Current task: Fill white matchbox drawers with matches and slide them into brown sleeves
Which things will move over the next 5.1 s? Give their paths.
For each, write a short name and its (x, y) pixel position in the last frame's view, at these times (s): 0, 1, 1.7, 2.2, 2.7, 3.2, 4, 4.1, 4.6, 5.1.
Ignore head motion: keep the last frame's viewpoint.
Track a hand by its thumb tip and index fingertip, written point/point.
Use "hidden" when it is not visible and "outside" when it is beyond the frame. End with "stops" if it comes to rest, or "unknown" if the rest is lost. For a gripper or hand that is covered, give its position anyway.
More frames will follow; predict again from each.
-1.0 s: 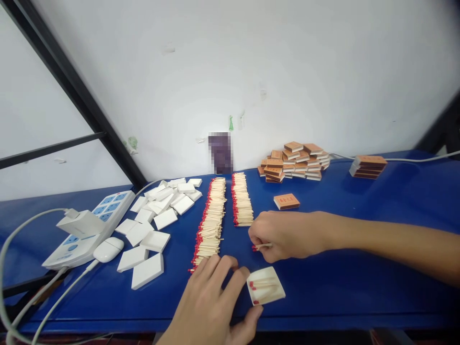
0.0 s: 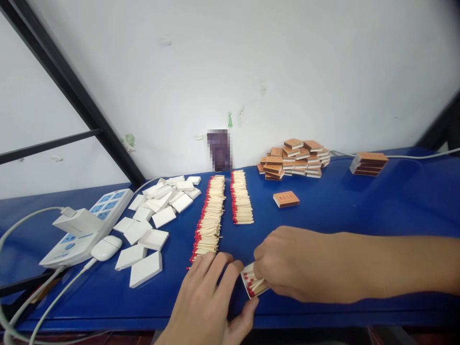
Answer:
white matchbox drawer: (253, 281) (256, 281) (253, 281) (261, 280) (262, 282) stops
right hand: (276, 282)/(289, 288) (268, 280)/(279, 283) (267, 287)/(278, 288) (257, 233)/(266, 239) (247, 222)/(246, 224) (247, 226)/(248, 227) (252, 230)/(249, 232) (252, 230)/(249, 233) (254, 232)/(256, 239) (253, 229)/(255, 236)

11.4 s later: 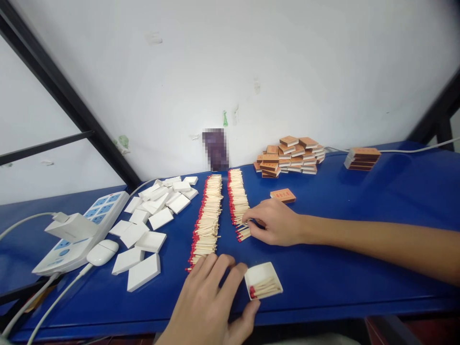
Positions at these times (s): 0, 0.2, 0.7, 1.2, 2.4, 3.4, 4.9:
right hand: (251, 224)/(249, 229) (251, 224)/(245, 226) (250, 226)/(244, 229) (249, 231)/(245, 228) (247, 230)/(247, 228) (252, 229)/(252, 229) (250, 234)/(248, 237)

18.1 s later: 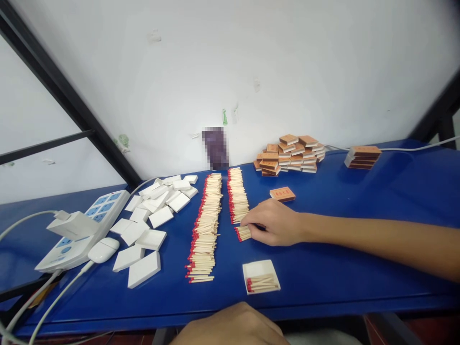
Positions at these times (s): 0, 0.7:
right hand: (251, 228)/(250, 235) (254, 248)/(248, 233)

